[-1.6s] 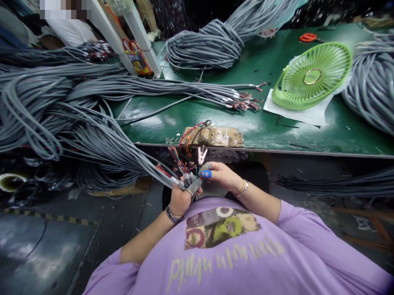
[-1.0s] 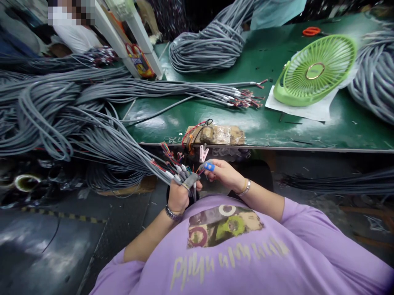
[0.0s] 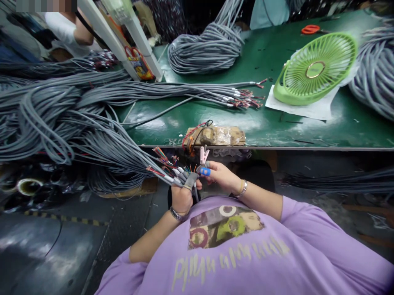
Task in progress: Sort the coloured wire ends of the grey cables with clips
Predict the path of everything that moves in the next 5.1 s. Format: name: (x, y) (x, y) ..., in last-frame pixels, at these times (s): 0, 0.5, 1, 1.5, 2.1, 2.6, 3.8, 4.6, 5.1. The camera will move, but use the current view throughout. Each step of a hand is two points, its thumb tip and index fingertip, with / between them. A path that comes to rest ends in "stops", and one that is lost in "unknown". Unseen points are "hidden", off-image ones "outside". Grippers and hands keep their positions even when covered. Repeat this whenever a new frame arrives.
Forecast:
left hand: (195, 174)/(198, 180) (196, 178)/(198, 185) (201, 181)/(202, 187) (196, 179)/(197, 183) (196, 177)/(196, 179) (199, 179)/(200, 182) (199, 179)/(200, 186) (197, 177)/(198, 183) (204, 170)/(205, 177)
right hand: (200, 171)/(202, 172) (202, 168)/(205, 169) (194, 175)/(198, 178) (196, 178)/(196, 174) (195, 172)/(200, 174) (196, 173)/(200, 173) (199, 171)/(197, 175) (204, 166)/(202, 168) (208, 145)/(200, 157)

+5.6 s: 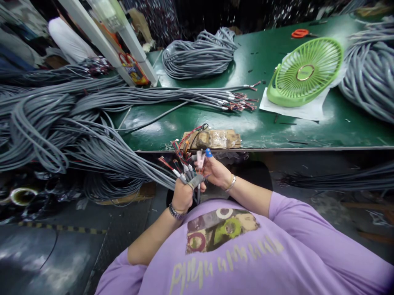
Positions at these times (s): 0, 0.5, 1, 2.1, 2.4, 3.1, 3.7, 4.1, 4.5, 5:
left hand: (202, 175)/(203, 183) (198, 175)/(200, 181) (201, 175)/(202, 181) (197, 180)/(198, 187) (200, 176)/(201, 181) (200, 178)/(201, 183) (201, 185)/(203, 189) (197, 184)/(198, 189) (193, 181)/(195, 188) (194, 181)/(197, 185)
right hand: (207, 147)/(197, 161) (203, 151)/(197, 159) (203, 146)/(197, 157) (203, 157)/(201, 164) (203, 153)/(201, 164) (207, 149)/(198, 162) (202, 180)/(203, 180) (198, 175)/(202, 179) (199, 180)/(196, 177) (195, 175)/(198, 178)

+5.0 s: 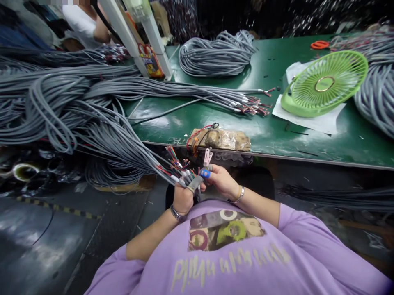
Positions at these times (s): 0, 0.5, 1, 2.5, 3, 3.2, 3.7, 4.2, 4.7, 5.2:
left hand: (200, 178)/(202, 182) (198, 177)/(201, 181) (200, 178)/(202, 183) (207, 171)/(208, 176) (208, 172)/(208, 176) (208, 173)/(208, 178) (205, 174)/(206, 179) (207, 171)/(207, 177) (201, 173)/(202, 178) (204, 169)/(205, 176)
right hand: (202, 172)/(204, 175) (204, 174)/(206, 176) (212, 165)/(210, 168) (212, 145)/(204, 157) (211, 144)/(204, 154) (214, 144)/(204, 155) (211, 149)/(204, 155) (212, 146)/(204, 154) (210, 152)/(204, 155) (212, 147)/(204, 157)

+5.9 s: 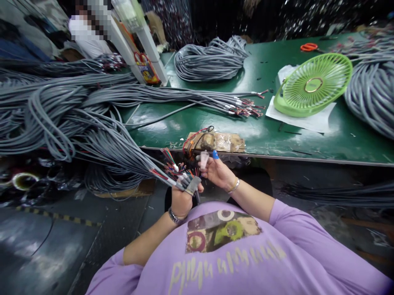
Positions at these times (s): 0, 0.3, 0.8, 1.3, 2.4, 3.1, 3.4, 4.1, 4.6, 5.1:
bunch of grey cables with coloured wire ends: (165, 175) (165, 173) (168, 175) (160, 175) (146, 202) (160, 190) (166, 189) (158, 183) (160, 185) (163, 187)
left hand: (198, 178)/(199, 185) (197, 172)/(197, 179) (202, 173)/(201, 180) (193, 177)/(195, 180) (168, 208)/(176, 204) (197, 186)/(198, 180) (199, 190)/(198, 190) (190, 186)/(190, 188) (195, 188)/(194, 191) (195, 188)/(195, 193)
right hand: (212, 149)/(201, 158) (207, 152)/(200, 158) (206, 152)/(201, 157) (214, 154)/(209, 162) (209, 185)/(206, 181) (195, 192)/(198, 191) (197, 189)/(200, 186) (193, 186)/(198, 185) (189, 188)/(193, 183) (192, 186)/(193, 184)

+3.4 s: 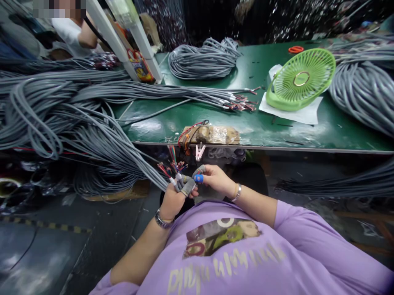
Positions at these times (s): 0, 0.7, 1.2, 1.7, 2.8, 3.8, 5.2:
bunch of grey cables with coloured wire ends: (160, 180) (152, 175) (154, 176) (157, 179) (162, 180) (160, 178) (163, 166)
left hand: (195, 181)/(194, 183) (185, 177)/(185, 180) (190, 180)/(189, 183) (191, 180)/(191, 185) (198, 186)/(196, 191) (195, 183)/(192, 189) (202, 167)/(199, 174)
right hand: (192, 180)/(196, 178) (188, 176)/(193, 177) (185, 179)/(188, 175) (187, 177)/(188, 176) (191, 179)/(189, 172) (197, 178)/(193, 176) (202, 138)/(195, 151)

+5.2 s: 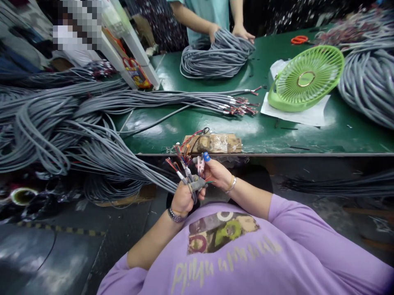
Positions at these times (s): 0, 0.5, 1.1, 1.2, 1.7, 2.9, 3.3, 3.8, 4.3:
left hand: (205, 180)/(202, 186) (205, 183)/(202, 190) (204, 179)/(203, 184) (204, 179)/(204, 184) (199, 182)/(199, 188) (205, 184)/(204, 189) (210, 188)/(209, 194) (206, 187)/(205, 190) (196, 185)/(196, 189)
right hand: (204, 150)/(197, 162) (208, 151)/(196, 164) (204, 152)/(199, 163) (204, 151)/(198, 162) (205, 153)/(196, 162) (204, 169)/(204, 175) (203, 180)/(205, 180) (200, 184)/(204, 183) (198, 184)/(202, 183)

